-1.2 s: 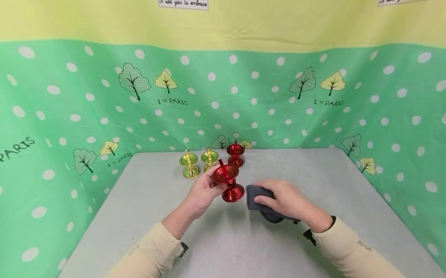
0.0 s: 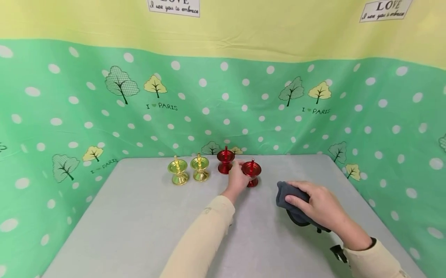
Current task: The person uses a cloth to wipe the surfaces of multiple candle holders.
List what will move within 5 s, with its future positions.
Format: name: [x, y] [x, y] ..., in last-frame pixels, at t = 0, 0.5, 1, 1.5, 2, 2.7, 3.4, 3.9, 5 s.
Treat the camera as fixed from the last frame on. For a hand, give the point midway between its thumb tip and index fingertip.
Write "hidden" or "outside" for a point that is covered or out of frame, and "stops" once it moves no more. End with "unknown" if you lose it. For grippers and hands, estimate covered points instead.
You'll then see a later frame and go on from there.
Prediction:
red candle holder: [226, 160] [226, 160] [226, 160] [226, 160] [226, 166] [219, 192] [216, 203] [201, 194] [210, 207]
dark gray cloth: [295, 202] [295, 204] [291, 206] [292, 208] [294, 208] [240, 184] [244, 193] [257, 195] [233, 198]
left hand: [247, 170] [243, 171] [219, 162] [221, 156] [223, 160] [225, 192] [223, 202] [203, 185] [214, 197]
right hand: [286, 193] [285, 194] [281, 196] [281, 200] [282, 199] [233, 192] [235, 195] [250, 186] [230, 203]

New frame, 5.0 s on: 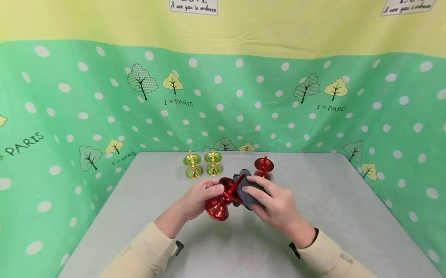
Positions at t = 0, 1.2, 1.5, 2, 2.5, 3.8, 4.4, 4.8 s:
red candle holder: [224, 197] [227, 186] [222, 189] [224, 195] [229, 176] [232, 179] [235, 187] [232, 184]
dark gray cloth: [247, 190] [243, 187] [243, 192] [245, 191] [242, 179] [245, 180] [255, 189] [250, 188]
left hand: [228, 189] [227, 179] [224, 181] [225, 187] [230, 172] [229, 181] [235, 187] [234, 188]
right hand: [243, 195] [233, 191] [234, 192] [237, 197] [235, 185] [240, 180] [248, 186] [244, 186]

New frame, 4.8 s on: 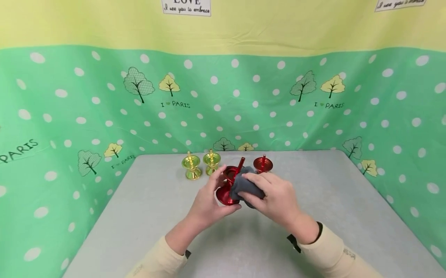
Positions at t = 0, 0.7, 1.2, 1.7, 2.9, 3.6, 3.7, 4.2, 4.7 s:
dark gray cloth: [247, 188] [260, 192] [251, 170] [250, 167] [250, 178] [247, 170] [248, 170] [248, 170] [253, 174]
left hand: [232, 188] [227, 193] [226, 175] [229, 176] [223, 176] [236, 185] [234, 183] [228, 178] [225, 176]
right hand: [241, 186] [252, 184] [246, 171] [243, 166] [245, 172] [243, 174] [244, 172] [244, 170] [246, 174]

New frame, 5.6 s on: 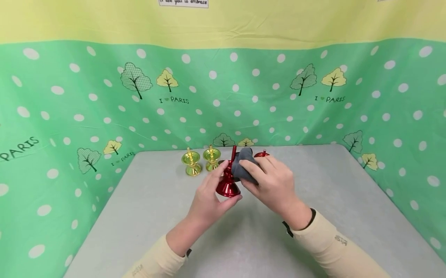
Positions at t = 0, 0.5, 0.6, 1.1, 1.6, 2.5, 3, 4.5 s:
red candle holder: [229, 178] [230, 176] [231, 175] [229, 171] [226, 172] [228, 171] [229, 170] [226, 168]
dark gray cloth: [245, 166] [244, 163] [251, 159] [254, 159] [247, 183] [245, 184] [239, 179] [235, 179]
left hand: [232, 181] [226, 175] [225, 173] [221, 171] [223, 172] stops
right hand: [241, 168] [242, 165] [245, 162] [248, 162] [240, 173] [236, 173] stops

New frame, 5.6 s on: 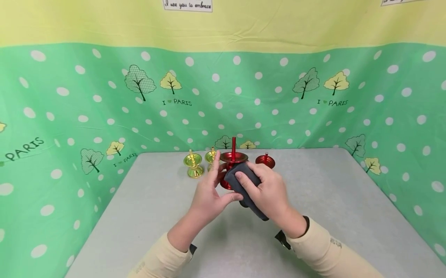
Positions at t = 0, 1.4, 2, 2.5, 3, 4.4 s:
red candle holder: [231, 166] [235, 175] [231, 170] [232, 174] [230, 173] [234, 171]
dark gray cloth: [245, 186] [254, 195] [248, 191] [253, 193] [251, 191] [249, 189]

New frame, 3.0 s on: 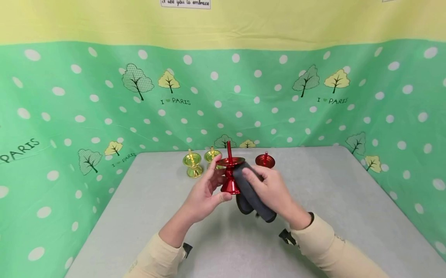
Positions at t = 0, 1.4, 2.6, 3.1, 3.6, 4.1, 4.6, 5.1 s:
red candle holder: [230, 173] [233, 170] [234, 171] [232, 166] [226, 167] [221, 165] [221, 168] [223, 169]
dark gray cloth: [251, 192] [249, 189] [253, 188] [244, 185] [246, 189] [241, 185] [250, 186] [243, 191]
left hand: [225, 174] [229, 176] [226, 171] [227, 170] [219, 169] [215, 169] [217, 174] [219, 175]

